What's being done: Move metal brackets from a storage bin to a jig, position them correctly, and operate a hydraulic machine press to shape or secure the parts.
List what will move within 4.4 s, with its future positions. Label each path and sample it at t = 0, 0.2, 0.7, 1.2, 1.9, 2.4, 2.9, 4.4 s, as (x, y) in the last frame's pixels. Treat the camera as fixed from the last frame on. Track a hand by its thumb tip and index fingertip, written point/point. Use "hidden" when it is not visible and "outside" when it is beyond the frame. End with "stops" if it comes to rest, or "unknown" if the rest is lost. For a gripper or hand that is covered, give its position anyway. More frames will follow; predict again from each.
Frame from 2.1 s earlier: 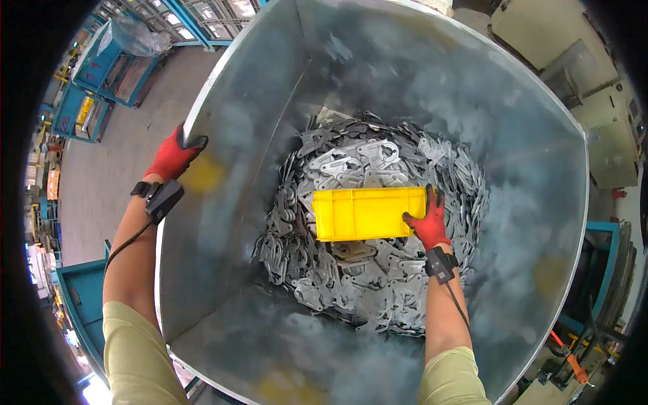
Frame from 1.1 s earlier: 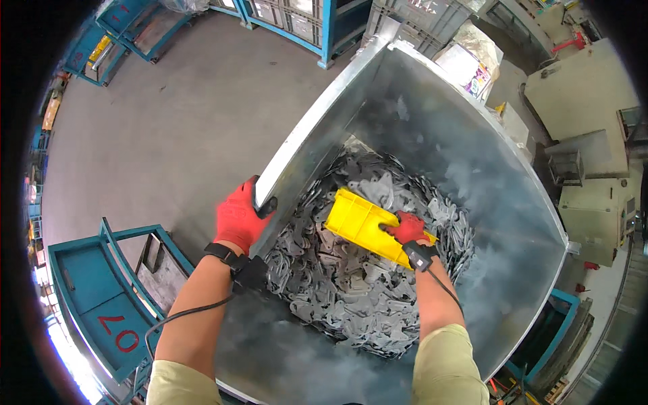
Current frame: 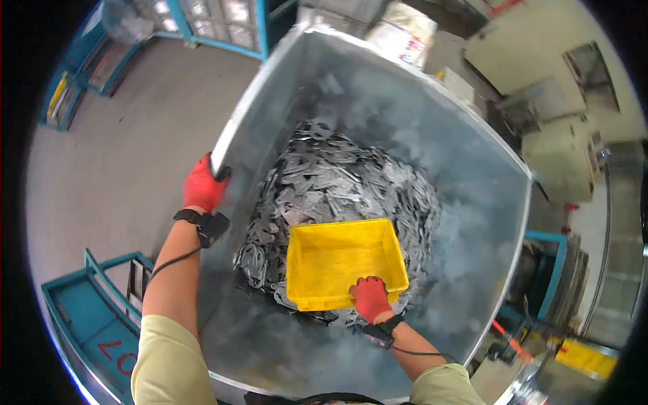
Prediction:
yellow plastic tote: (344, 263) (373, 308) outside outside outside outside stops
left hand: (233, 175)/(214, 154) (247, 198)/(221, 162) outside/(354, 384) outside outside outside outside outside
right hand: (360, 301)/(361, 292) (387, 355)/(390, 348) outside outside outside outside outside outside

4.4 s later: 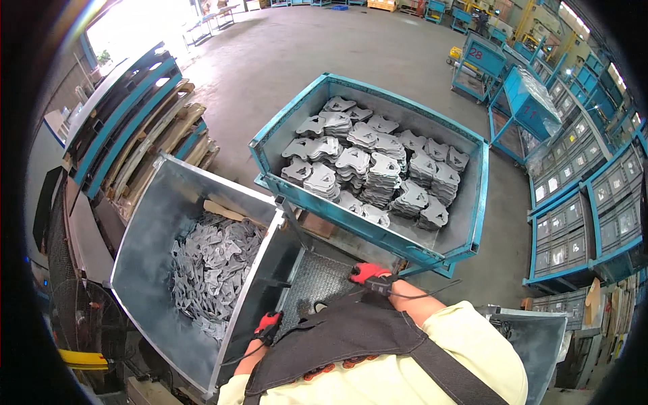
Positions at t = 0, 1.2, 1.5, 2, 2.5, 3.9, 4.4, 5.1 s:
stack of flat metal brackets: (385, 167) (375, 164) (378, 168) (380, 170) (378, 169) (320, 239) (276, 398) outside
left hand: (285, 312)/(281, 316) (318, 268)/(311, 271) (327, 269)/(319, 272) (333, 258)/(325, 259) (332, 263)/(324, 266) (319, 242)/(327, 231) (279, 399)/(269, 390) outside
right hand: (354, 279)/(360, 272) (388, 173)/(399, 175) (388, 173)/(396, 176) (388, 177)/(396, 178) (387, 177)/(396, 178) (334, 236)/(333, 232) (282, 387)/(266, 373) outside

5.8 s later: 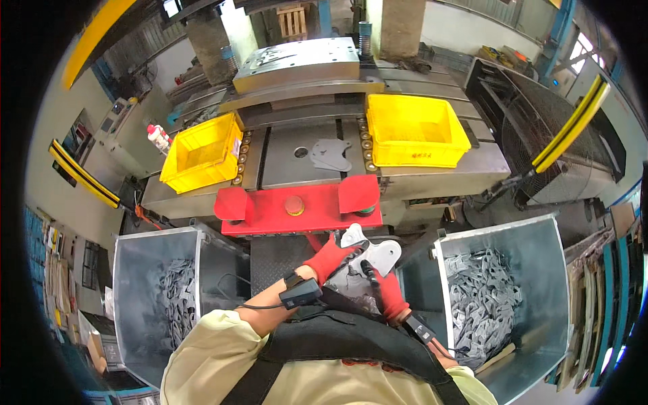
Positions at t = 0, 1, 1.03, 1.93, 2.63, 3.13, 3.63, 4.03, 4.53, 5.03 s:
stack of flat metal brackets: (362, 263) (340, 165) (344, 166) (332, 152) hidden hidden hidden hidden hidden hidden
left hand: (359, 241)/(357, 237) (338, 144)/(338, 133) (338, 147)/(336, 133) (344, 174)/(351, 156) (389, 392)/(410, 392) outside outside outside outside outside
right hand: (375, 268)/(375, 262) (323, 165)/(318, 169) (321, 168)/(316, 174) (373, 300)/(369, 301) outside outside outside outside outside outside

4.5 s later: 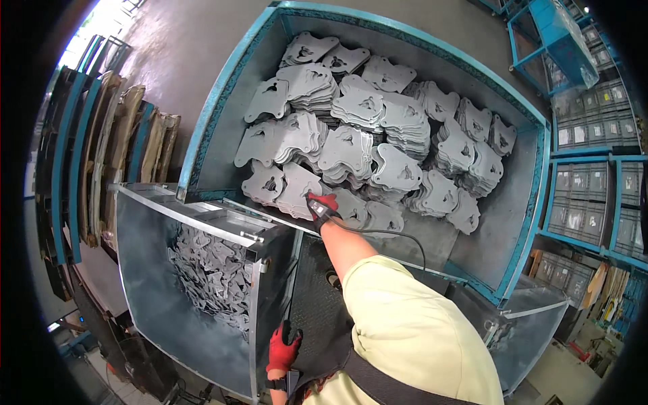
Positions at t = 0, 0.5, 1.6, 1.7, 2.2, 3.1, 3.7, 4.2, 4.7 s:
stack of flat metal brackets: (299, 189) (282, 208) (302, 201) (302, 202) (276, 226) (332, 306) outside outside outside
left hand: (305, 336)/(290, 323) (297, 337)/(283, 324) (309, 333)/(295, 322) (310, 334)/(296, 322) (309, 347)/(294, 337) (331, 382)/(322, 374) outside outside outside
right hand: (311, 196)/(340, 196) (293, 213)/(317, 212) (310, 210)/(325, 206) (313, 209)/(327, 205) (301, 216)/(310, 214) (357, 306)/(342, 297) outside outside outside

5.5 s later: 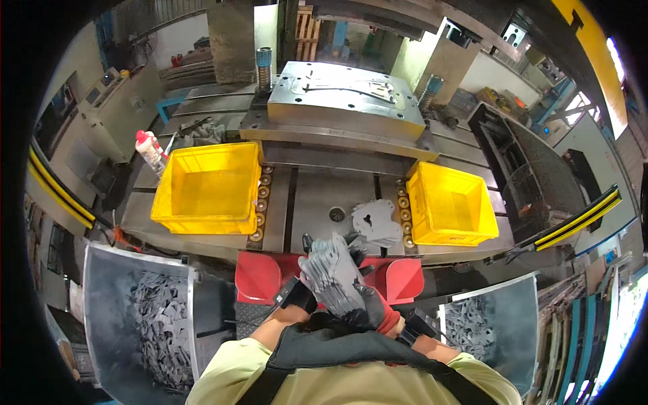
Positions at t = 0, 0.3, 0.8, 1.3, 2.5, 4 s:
stack of flat metal brackets: (333, 273) (343, 258) (321, 246) (316, 230) (304, 214) hidden
left hand: (298, 281)/(337, 283) (315, 243)/(354, 246) (294, 236)/(322, 232) (294, 230)/(313, 225) (292, 238)/(284, 200) (409, 362)/(428, 344)
right hand: (361, 287)/(338, 286) (370, 266)/(346, 269) (324, 238)/(338, 209) (311, 217)/(312, 203) (406, 332)/(411, 323) outside

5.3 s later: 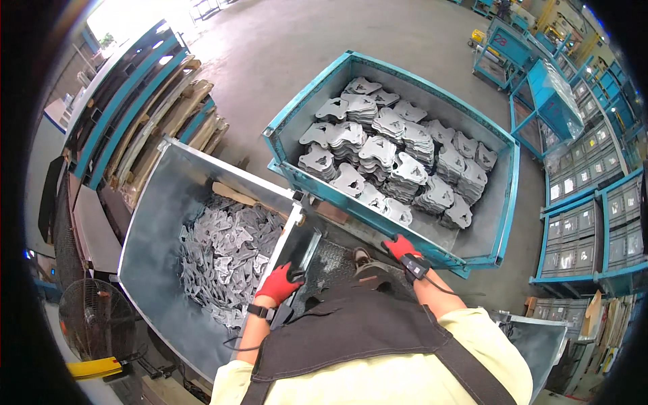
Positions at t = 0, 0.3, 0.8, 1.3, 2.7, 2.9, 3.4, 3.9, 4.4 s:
stack of flat metal brackets: (348, 179) (348, 179) (340, 183) (350, 183) (344, 181) (372, 165) (355, 243) outside outside
left hand: (306, 283)/(295, 262) (289, 303)/(272, 292) (321, 299)/(310, 297) (326, 287)/(313, 286) (335, 303)/(323, 305) (335, 294)/(324, 294) (339, 322)/(335, 314) outside outside
right hand: (389, 242)/(399, 238) (378, 203)/(386, 208) (366, 185)/(374, 190) (362, 190)/(370, 195) (354, 188)/(355, 186) (371, 187)/(372, 180) (363, 246)/(359, 240) outside outside

